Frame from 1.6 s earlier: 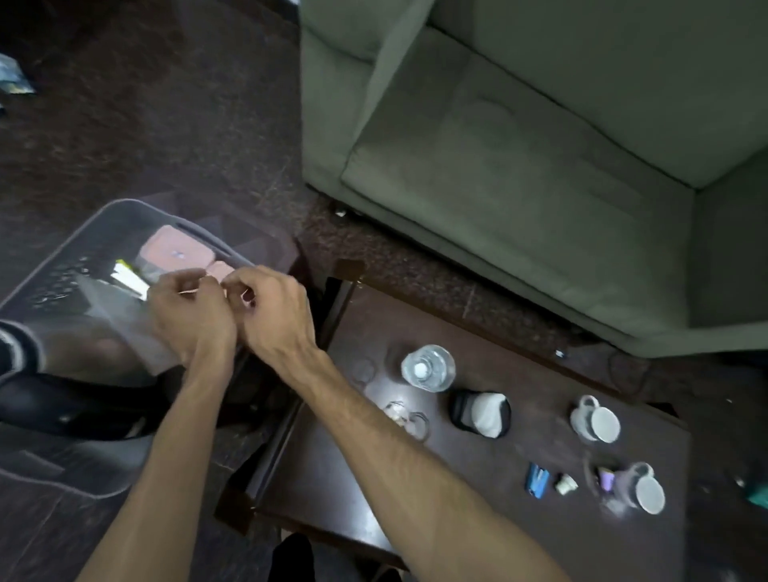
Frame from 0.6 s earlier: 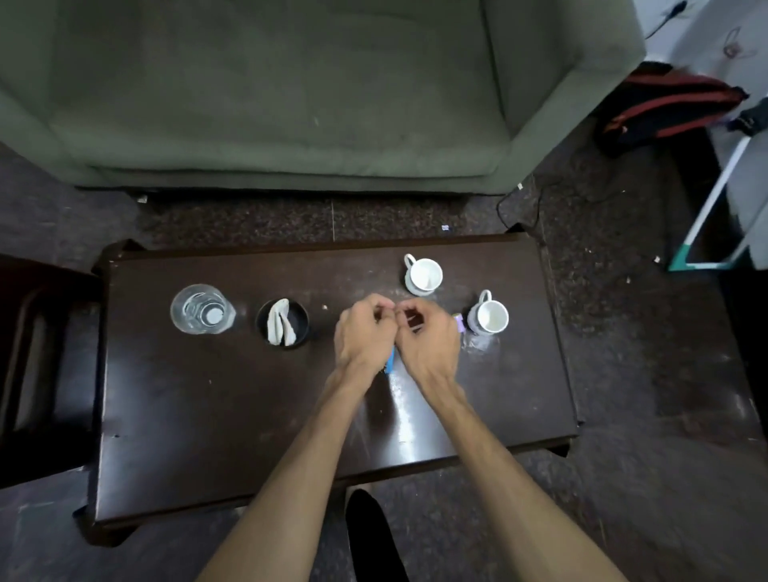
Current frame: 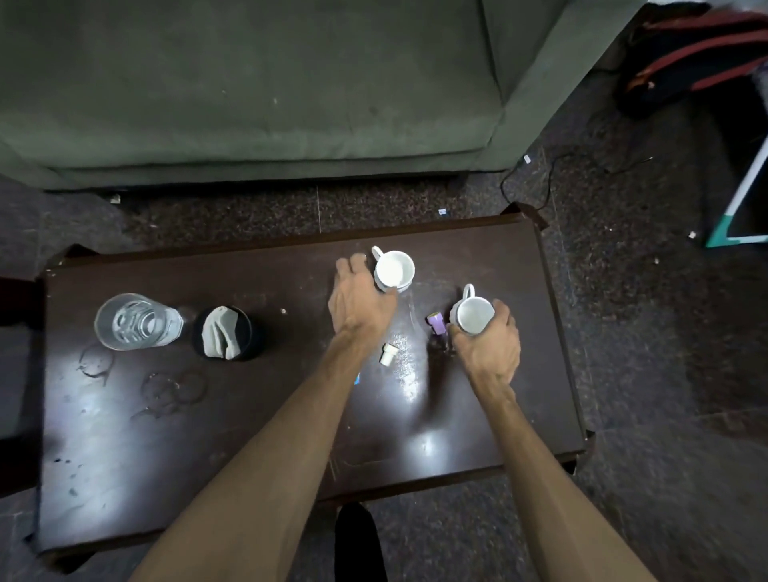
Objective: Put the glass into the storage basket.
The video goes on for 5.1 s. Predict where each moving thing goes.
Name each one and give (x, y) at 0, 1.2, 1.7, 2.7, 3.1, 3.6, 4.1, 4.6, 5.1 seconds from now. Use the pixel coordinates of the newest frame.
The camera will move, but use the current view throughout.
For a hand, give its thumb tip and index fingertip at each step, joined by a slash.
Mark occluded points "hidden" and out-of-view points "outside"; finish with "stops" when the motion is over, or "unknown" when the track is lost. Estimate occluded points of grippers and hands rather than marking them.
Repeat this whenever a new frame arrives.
white ceramic cup: (394, 271) (203, 251) outside outside outside outside outside outside outside
white ceramic cup: (473, 314) (252, 248) outside outside outside outside outside outside outside
left hand: (392, 289)/(366, 262) (202, 267)/(155, 237) outside outside outside outside outside outside (54, 307)/(70, 297)
right hand: (446, 320)/(490, 307) (196, 273)/(234, 230) outside outside outside outside outside outside (72, 302)/(76, 307)

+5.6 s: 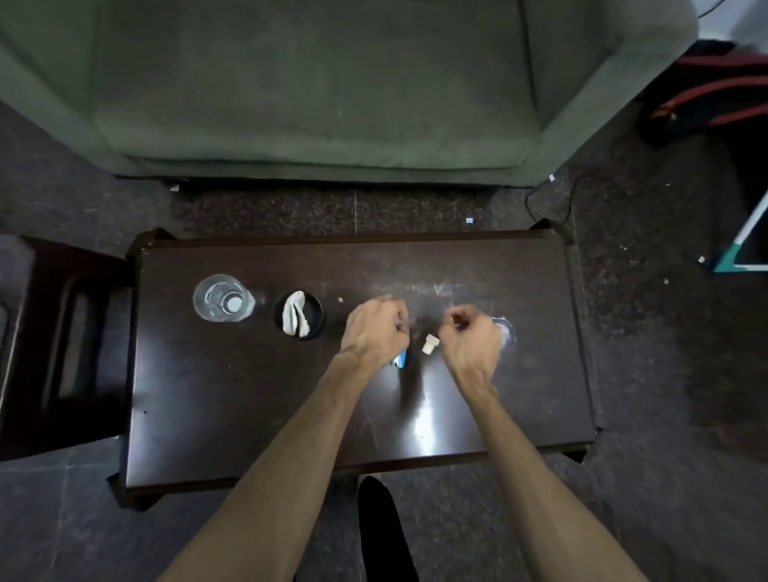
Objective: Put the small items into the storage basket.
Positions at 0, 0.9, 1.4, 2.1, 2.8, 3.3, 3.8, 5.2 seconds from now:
small white stamp: (430, 344) (440, 338) (346, 288) outside outside outside stops
small purple stamp: (467, 325) (469, 335) (372, 280) outside outside stops
small blue stapler: (400, 358) (400, 358) (400, 358) (400, 358) (400, 358) (400, 358) hidden (83, 287)
left hand: (396, 326)/(405, 321) (440, 339)/(435, 327) (349, 292)/(345, 283) outside outside (52, 315)/(56, 305) (318, 313)/(322, 313) (58, 322)/(51, 308)
right hand: (448, 319)/(444, 314) (460, 339)/(461, 330) (364, 289)/(363, 279) outside outside (78, 294)/(71, 291) (374, 332)/(379, 324) (52, 307)/(51, 272)

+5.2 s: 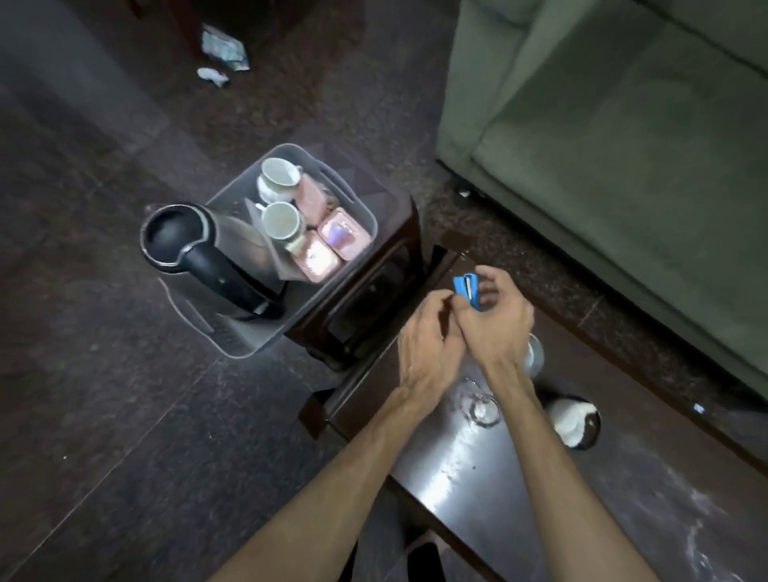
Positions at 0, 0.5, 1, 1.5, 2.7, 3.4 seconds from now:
small blue stapler: (467, 289) (339, 209) (342, 215) stops
clear drinking glass: (533, 355) (533, 355) (533, 355) (533, 355) (526, 359) (534, 422)
black holder with white tissues: (572, 422) (572, 422) (572, 422) (572, 422) (573, 429) (582, 459)
left hand: (453, 314)/(451, 298) (321, 232)/(322, 213) (330, 251)/(332, 239) (356, 269)/(364, 258) (532, 384)/(530, 329) (530, 449)/(536, 398)
right hand: (455, 298)/(471, 272) (325, 215)/(332, 194) (343, 239)/(342, 232) (374, 263)/(370, 264) (552, 445)/(608, 422) (567, 475)/(617, 452)

